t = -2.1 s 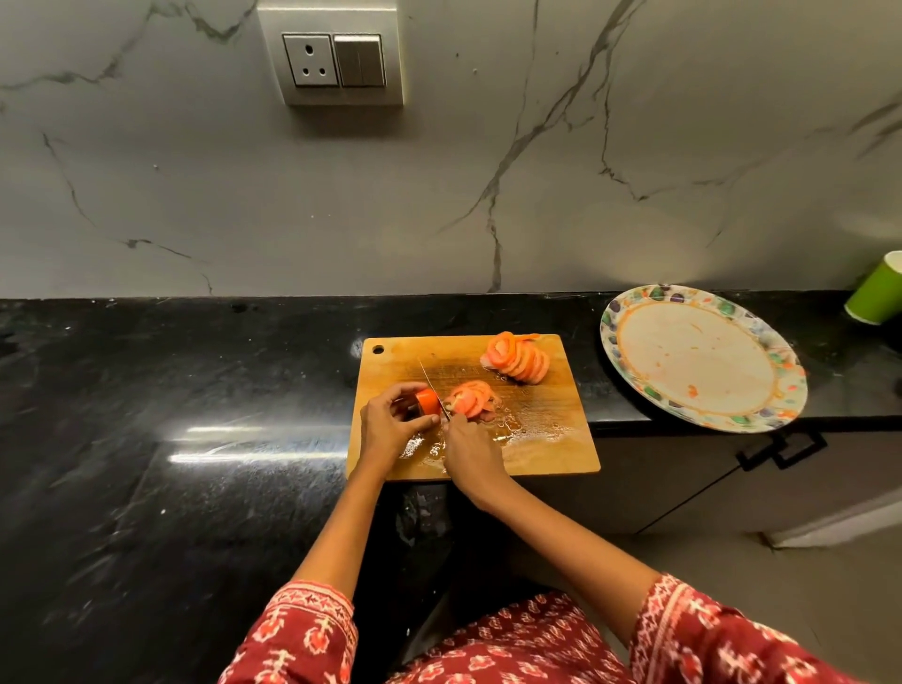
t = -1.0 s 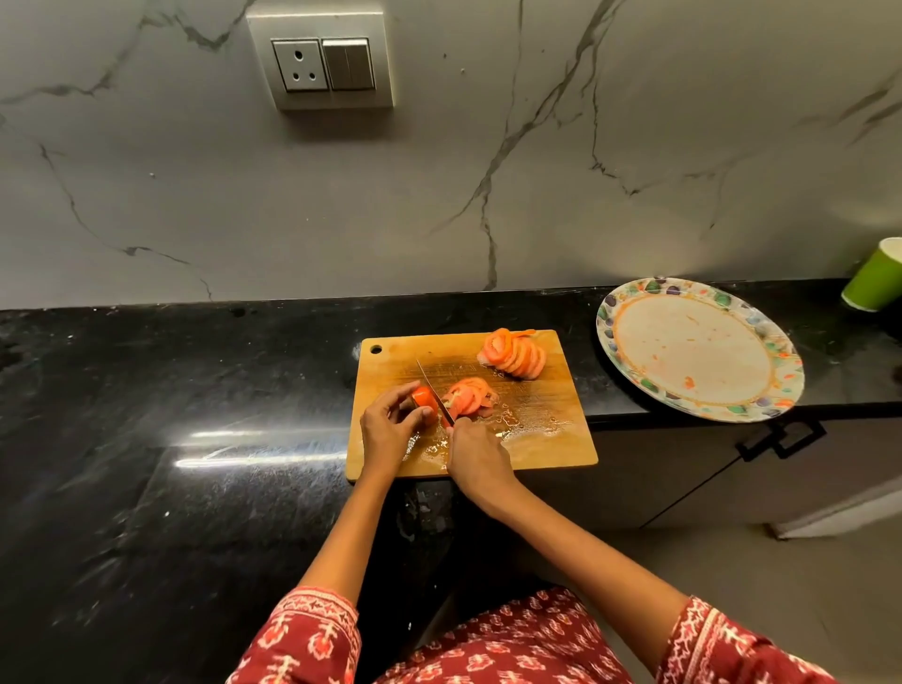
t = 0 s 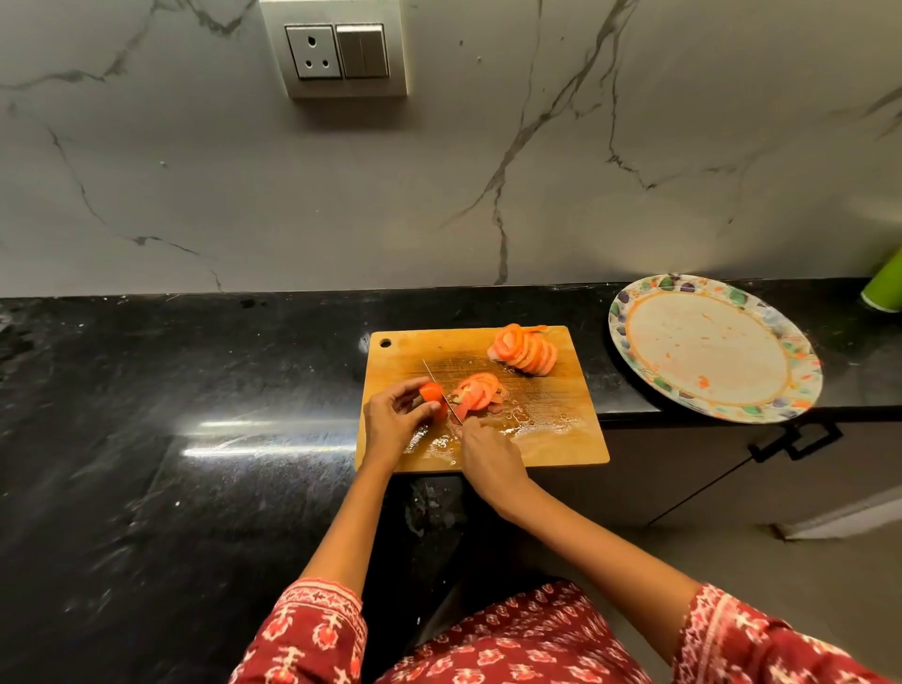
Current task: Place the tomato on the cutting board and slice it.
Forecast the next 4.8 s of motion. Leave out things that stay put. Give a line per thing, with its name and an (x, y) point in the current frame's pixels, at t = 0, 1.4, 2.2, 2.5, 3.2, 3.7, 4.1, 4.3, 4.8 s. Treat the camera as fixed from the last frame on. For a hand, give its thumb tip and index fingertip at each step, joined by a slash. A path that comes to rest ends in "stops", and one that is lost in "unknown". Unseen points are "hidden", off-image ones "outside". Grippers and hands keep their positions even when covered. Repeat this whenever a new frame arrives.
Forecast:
right hand: (467, 428)/(469, 422) (458, 422)/(464, 430) (454, 416)/(459, 419) (454, 422)/(459, 427) (465, 420)/(472, 431) (460, 422)/(465, 428) (460, 421)/(463, 425) (448, 409)/(453, 423) (450, 413)/(455, 421)

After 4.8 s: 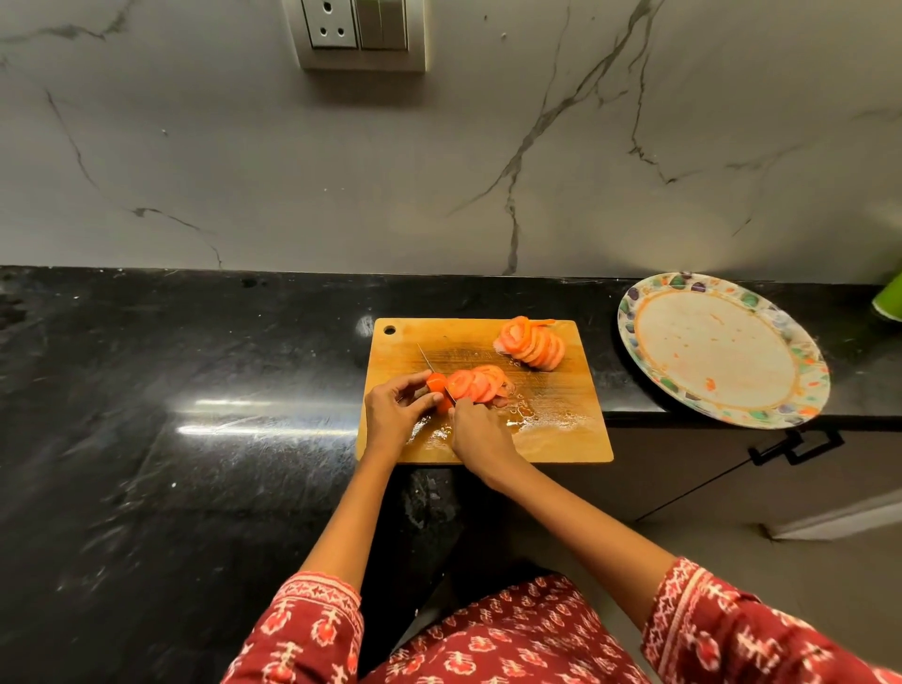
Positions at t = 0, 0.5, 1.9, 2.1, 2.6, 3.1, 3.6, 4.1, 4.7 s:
kitchen knife with a red handle: (447, 394) (449, 403) (459, 395) (452, 390) (451, 393) (450, 404) (460, 433) (470, 442) (464, 447)
right hand: (455, 405)/(459, 413) (456, 416)/(460, 420) (467, 411)/(471, 418) (458, 404)/(463, 420) (454, 405)/(460, 415) (455, 420)/(460, 425) (470, 458)/(471, 458) (479, 460)/(483, 468) (486, 471)/(486, 454)

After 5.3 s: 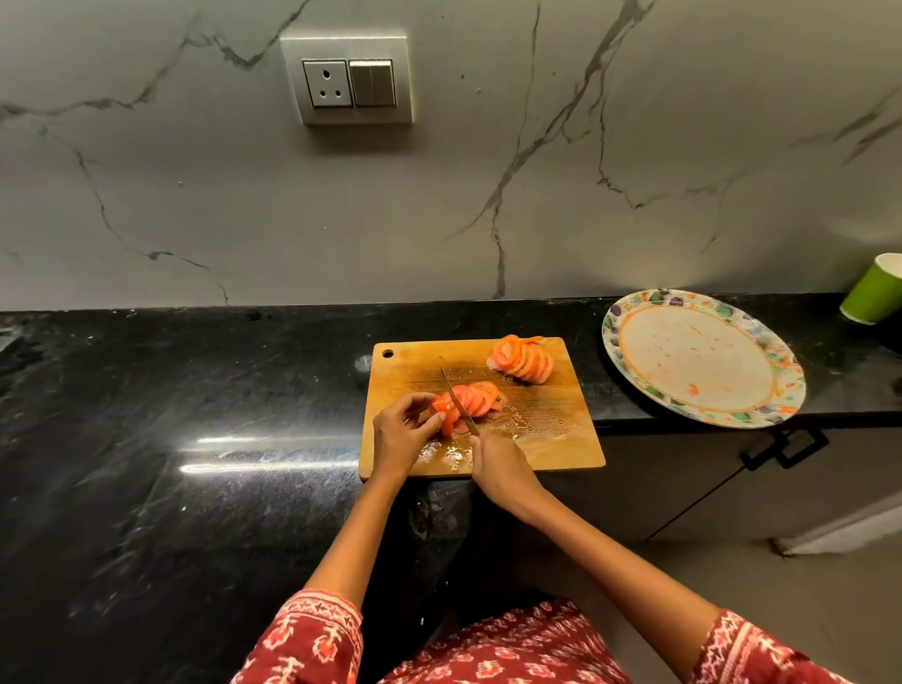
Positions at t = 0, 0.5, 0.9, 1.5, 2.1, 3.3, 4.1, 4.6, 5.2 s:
kitchen knife with a red handle: (465, 415) (463, 417) (463, 418) (458, 418) (453, 420) (446, 421) (457, 460) (455, 441) (454, 438)
partly sliced red tomato: (443, 409) (445, 410) (445, 410) (446, 412) (440, 412) (440, 410) (429, 407) (427, 412) (423, 421)
left hand: (442, 416)/(436, 399) (449, 423)/(439, 395) (449, 424)/(438, 397) (449, 425)/(440, 398) (444, 424)/(436, 399) (443, 427)/(437, 399) (429, 415)/(423, 393) (440, 428)/(425, 401) (439, 435)/(417, 410)
right hand: (472, 434)/(475, 451) (467, 432)/(471, 445) (468, 434)/(472, 441) (464, 435)/(468, 445) (456, 434)/(461, 441) (455, 436)/(455, 436) (479, 483)/(474, 475) (474, 466)/(472, 465) (479, 463)/(474, 460)

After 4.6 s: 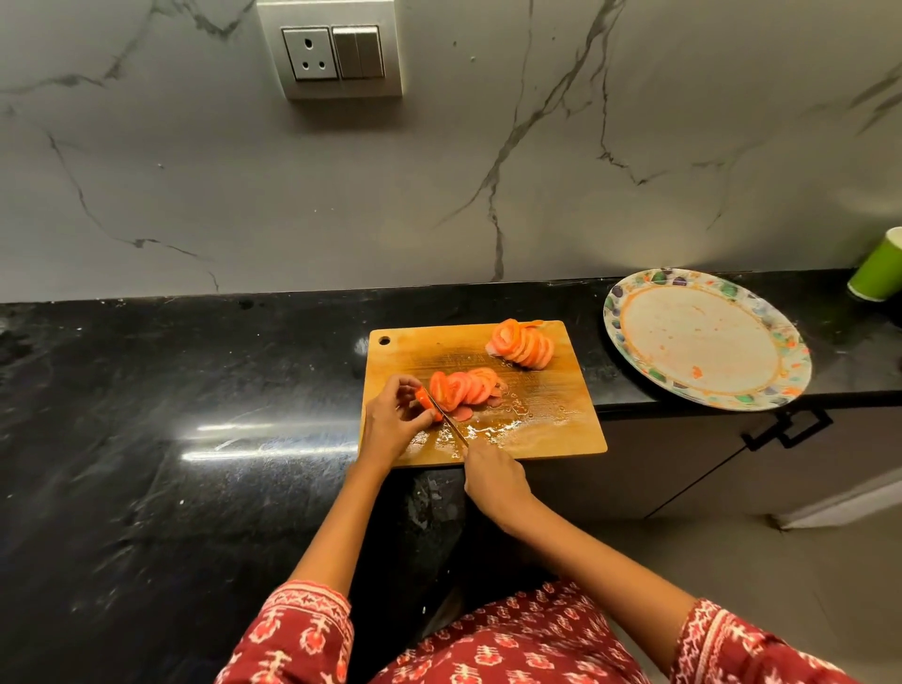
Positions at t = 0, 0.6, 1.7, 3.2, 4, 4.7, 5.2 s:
kitchen knife with a red handle: (454, 429) (452, 426) (466, 409) (456, 397) (452, 394) (451, 406) (445, 403)
right hand: (473, 454)/(471, 453) (478, 451)/(473, 447) (474, 427)/(477, 448) (456, 408)/(454, 430) (453, 406)/(454, 429) (454, 417)/(456, 440) (445, 413)/(447, 433)

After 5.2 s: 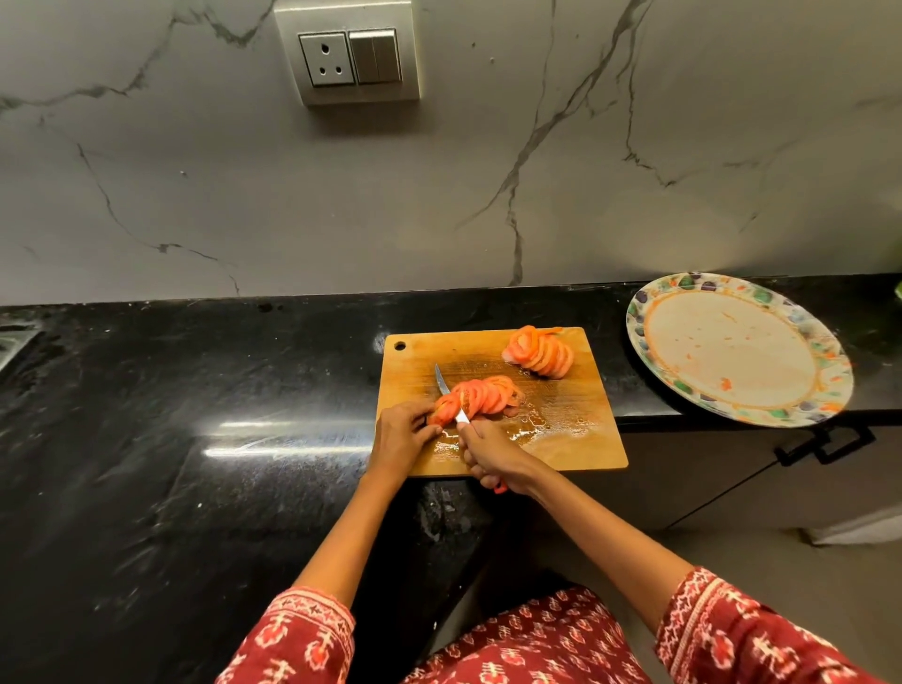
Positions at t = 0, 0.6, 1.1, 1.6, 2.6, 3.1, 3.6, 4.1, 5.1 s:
kitchen knife with a red handle: (459, 413) (456, 415) (451, 416) (440, 410) (462, 409) (476, 412) (483, 414) (479, 409) (466, 430)
partly sliced red tomato: (444, 412) (444, 411) (443, 406) (424, 412) (447, 405) (454, 410) (454, 411) (452, 403) (435, 407)
left hand: (441, 432)/(439, 404) (438, 428)/(437, 402) (439, 427)/(437, 403) (407, 411)/(416, 383) (446, 414)/(442, 390) (441, 415)/(444, 394) (438, 402)/(447, 390) (437, 396)/(441, 388) (424, 404)/(424, 403)
right hand: (460, 423)/(462, 444) (455, 424)/(456, 444) (448, 423)/(451, 443) (445, 428)/(448, 448) (468, 422)/(467, 449) (488, 424)/(492, 452) (493, 425)/(502, 450) (489, 422)/(495, 445) (477, 441)/(485, 439)

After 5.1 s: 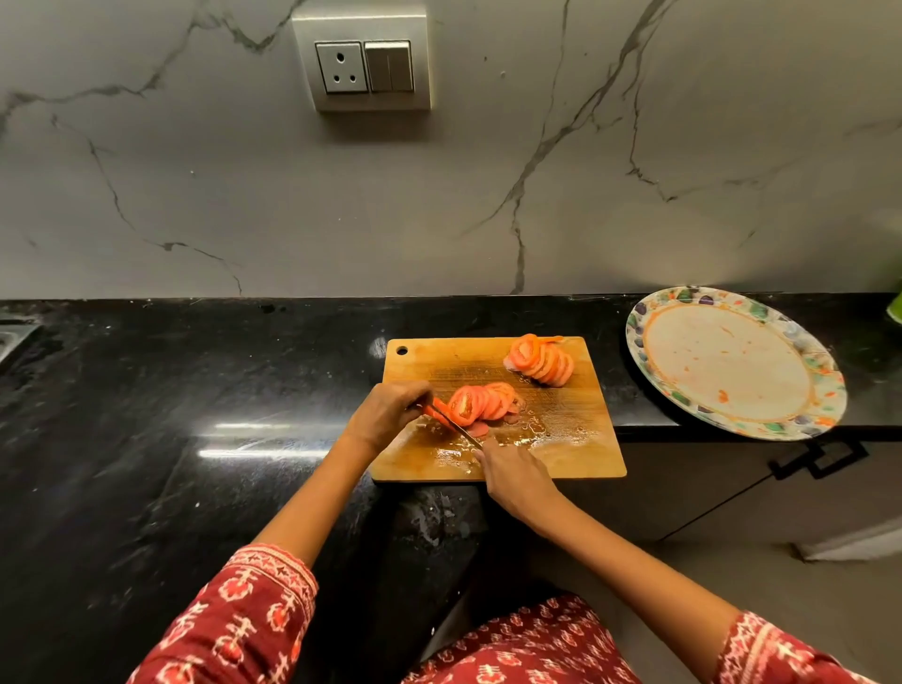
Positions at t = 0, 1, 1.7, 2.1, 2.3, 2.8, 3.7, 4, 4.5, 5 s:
kitchen knife with a red handle: (467, 436) (465, 428) (471, 441) (463, 438) (462, 439) (467, 446) (479, 468) (482, 458) (468, 457) (463, 460)
partly sliced red tomato: (437, 412) (448, 417) (444, 417) (435, 415) (436, 414) (433, 421) (411, 419) (443, 417) stops
left hand: (425, 409)/(426, 407) (452, 441)/(450, 428) (446, 442)/(447, 436) (440, 439)/(442, 431) (438, 437)/(439, 430) (427, 429)/(425, 426) (409, 418)/(413, 416) (424, 419)/(424, 398) (418, 421)/(423, 415) (421, 421)/(420, 427)
right hand: (478, 446)/(485, 445) (469, 433)/(478, 463) (480, 446)/(492, 474) (470, 442)/(483, 470) (475, 448)/(488, 474) (477, 453)/(489, 479) (495, 477)/(508, 506) (493, 467)/(506, 496) (480, 465)/(495, 492) (475, 469)/(488, 497)

